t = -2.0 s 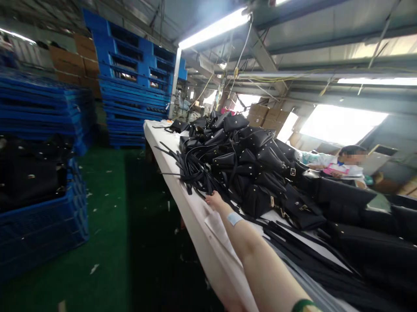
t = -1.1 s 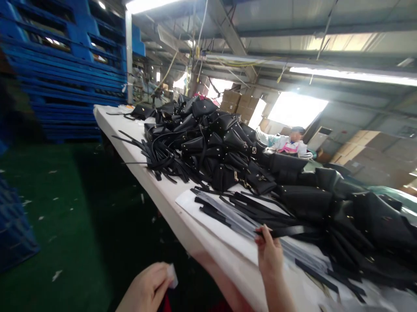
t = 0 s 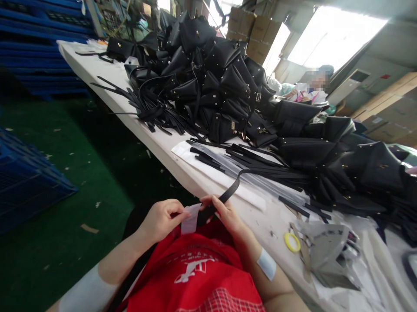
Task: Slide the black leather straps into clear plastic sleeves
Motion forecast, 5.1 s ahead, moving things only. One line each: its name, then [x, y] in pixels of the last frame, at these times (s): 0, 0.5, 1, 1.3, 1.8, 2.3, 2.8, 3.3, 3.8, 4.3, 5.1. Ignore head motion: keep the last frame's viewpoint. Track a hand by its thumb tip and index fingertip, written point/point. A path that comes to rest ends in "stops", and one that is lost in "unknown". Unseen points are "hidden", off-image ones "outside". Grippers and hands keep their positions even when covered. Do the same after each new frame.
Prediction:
black leather strap: [240, 175] [250, 184] [246, 185] [244, 186] [237, 182] [241, 181] [240, 189] [250, 179] [237, 184] [232, 199] [256, 180]
clear plastic sleeve: [190, 219] [195, 223] [194, 227] [193, 226] [194, 218] [194, 212] [204, 211] [214, 202] [211, 204] [222, 205] [250, 178]
left hand: [190, 212]/[185, 221] [194, 225]/[183, 231] [194, 227]/[183, 232] [193, 226]/[182, 231] [193, 215]/[193, 223] [200, 207]/[202, 210] [217, 203]/[214, 211] [233, 185]/[229, 195] [244, 170]/[239, 182] [248, 192]/[241, 193] [229, 174]/[228, 173]
right hand: [213, 198]/[201, 201] [217, 201]/[201, 203] [213, 205]/[196, 207] [211, 206]/[195, 208] [220, 185]/[205, 187] [225, 186]/[213, 184] [247, 180]/[235, 176] [282, 159]/[261, 157] [269, 151]/[241, 152] [257, 169]/[241, 173] [316, 207]/[312, 205]

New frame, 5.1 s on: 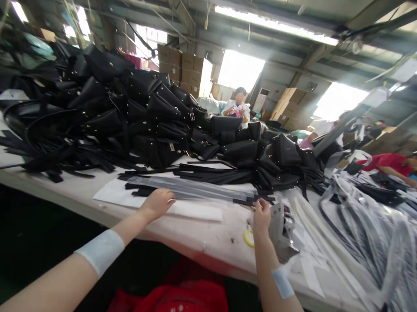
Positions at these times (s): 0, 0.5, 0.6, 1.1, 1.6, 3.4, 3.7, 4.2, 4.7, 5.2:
black leather strap: [202, 195] [192, 198] [192, 198] [192, 198] [192, 198] hidden hidden hidden hidden hidden
black leather strap: hidden hidden hidden hidden hidden [125, 149] [182, 182] [177, 209] [173, 207] [159, 222]
clear plastic sleeve: hidden [162, 203] [169, 205] [149, 252] [106, 293] [61, 281] [103, 287] [133, 297] [133, 278] [137, 267]
left hand: [174, 199]/[174, 198] [204, 215]/[205, 221] [205, 215]/[205, 219] [146, 235]/[144, 243] [78, 289]/[61, 305] [65, 274]/[60, 287] [116, 269]/[112, 279] [151, 269]/[141, 280] [143, 253]/[144, 269] [144, 241]/[149, 257]
right hand: [254, 198]/[253, 197] [245, 203]/[242, 203] [241, 204]/[238, 204] [156, 258]/[163, 269] [103, 306]/[120, 304] [128, 144]/[131, 156] [188, 177]/[184, 181] [163, 226]/[158, 233] [158, 224]/[152, 224] [165, 208]/[156, 213]

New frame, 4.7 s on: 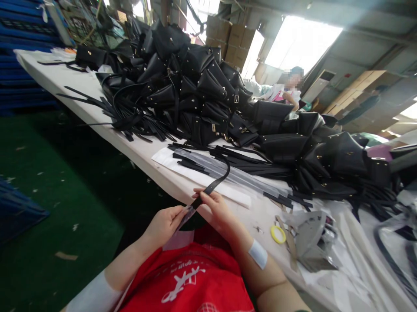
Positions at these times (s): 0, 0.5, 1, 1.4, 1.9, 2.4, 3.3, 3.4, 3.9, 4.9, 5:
black leather strap: [218, 182] [206, 190] [210, 181] [205, 182] [223, 199] [226, 168] [259, 169] [259, 169] [259, 169] hidden hidden
clear plastic sleeve: [182, 225] [186, 219] [191, 208] [189, 213] [220, 204] [235, 171] [259, 169] [259, 169] [259, 169] hidden hidden
left hand: [189, 211]/[187, 223] [191, 202]/[191, 215] [199, 184]/[198, 196] [204, 169]/[205, 182] [221, 222]/[221, 203] [192, 161]/[197, 158] [275, 242]/[281, 233] [278, 240]/[283, 231] [279, 235]/[282, 230] [244, 197]/[240, 200] [245, 197]/[240, 200]
right hand: [202, 192]/[195, 190] [210, 180]/[200, 183] [213, 170]/[206, 167] [212, 163]/[199, 162] [254, 156]/[242, 164] [315, 183]/[303, 181] [313, 233]/[304, 235] [309, 236]/[301, 238] [295, 232]/[290, 234] [270, 214]/[265, 217] [266, 211]/[262, 212]

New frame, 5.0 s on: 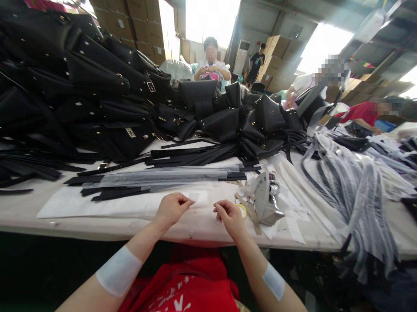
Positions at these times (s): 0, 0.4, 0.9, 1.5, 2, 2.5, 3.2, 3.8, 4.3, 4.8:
black leather strap: hidden hidden hidden hidden [7, 171] [52, 164] [111, 223] [78, 227] [129, 209] [129, 232]
clear plastic sleeve: [150, 202] [177, 237] [142, 269] outside hidden hidden [99, 308] [99, 305] [98, 308] outside
left hand: [193, 200]/[190, 205] [184, 222]/[177, 230] [126, 262]/[112, 276] outside unknown
right hand: [216, 205]/[214, 207] [183, 241]/[189, 247] [143, 277]/[156, 276] [30, 277]/[40, 275] [17, 180]/[28, 175] [80, 180]/[101, 182] [94, 279]/[118, 260] [86, 272]/[88, 261] [103, 230]/[98, 230] [131, 206]/[117, 210]

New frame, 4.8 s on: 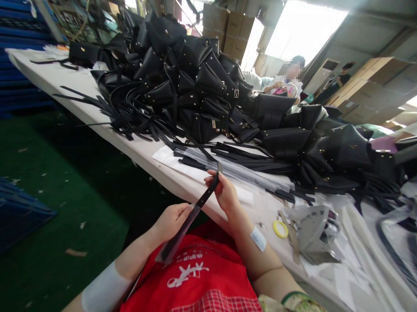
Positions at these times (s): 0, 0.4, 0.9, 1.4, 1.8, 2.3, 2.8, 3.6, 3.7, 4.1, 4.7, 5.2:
black leather strap: [208, 191] [207, 191] [214, 192] [211, 181] [195, 196] [218, 175] [224, 161] [227, 165] [227, 165] [227, 165] [227, 165] hidden
clear plastic sleeve: [177, 238] [190, 226] [193, 232] [192, 213] [190, 205] [192, 159] [224, 161] [227, 165] [227, 165] [227, 165] [227, 165] hidden
clear plastic sleeve: hidden hidden hidden hidden hidden hidden hidden [208, 177] [238, 193] [204, 210] [164, 210] [134, 207]
left hand: [194, 205]/[190, 221] [199, 206]/[195, 221] [204, 213]/[196, 229] [205, 186]/[196, 202] [210, 164]/[208, 175] [127, 117]/[130, 127] [188, 144]/[188, 145] [238, 196]/[237, 200] [239, 196]/[236, 200] [208, 194]/[206, 196] [171, 194]/[162, 202] [129, 202]/[140, 207]
right hand: [219, 174]/[208, 173] [211, 176]/[204, 174] [223, 162]/[211, 165] [226, 141]/[208, 146] [200, 144]/[179, 155] [245, 211]/[237, 199] [265, 175]/[267, 165] [267, 197]/[264, 197] [252, 205]/[252, 194] [211, 217]/[215, 226] [171, 222]/[169, 219] [158, 149]/[160, 146]

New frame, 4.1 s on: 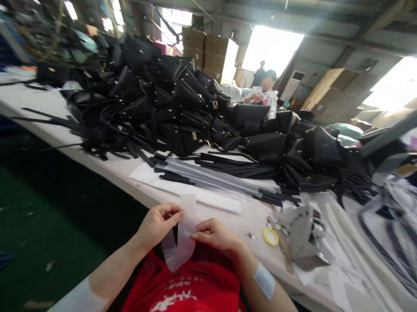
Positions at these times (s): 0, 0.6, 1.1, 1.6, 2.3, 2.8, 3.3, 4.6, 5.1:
black leather strap: hidden hidden [121, 149] [128, 149] [209, 185] [202, 186] [199, 187] [201, 187] [181, 191]
clear plastic sleeve: [183, 232] [134, 240] [101, 241] [106, 236] [170, 236] [173, 251] [166, 255] [172, 246] [164, 262]
left hand: [186, 213]/[185, 215] [142, 220]/[132, 230] [92, 236]/[110, 239] [112, 235]/[104, 248] [175, 236]/[172, 239] [181, 244]/[180, 247] [177, 242]/[178, 246] [178, 244]/[181, 240] [173, 237]/[178, 247]
right hand: [190, 239]/[198, 248] [143, 254]/[142, 250] [134, 167]/[136, 165] [140, 164]/[144, 165] [212, 218]/[212, 220] [191, 219]/[191, 216] [185, 220]/[185, 219] [181, 222]/[181, 219] [179, 209]/[172, 207]

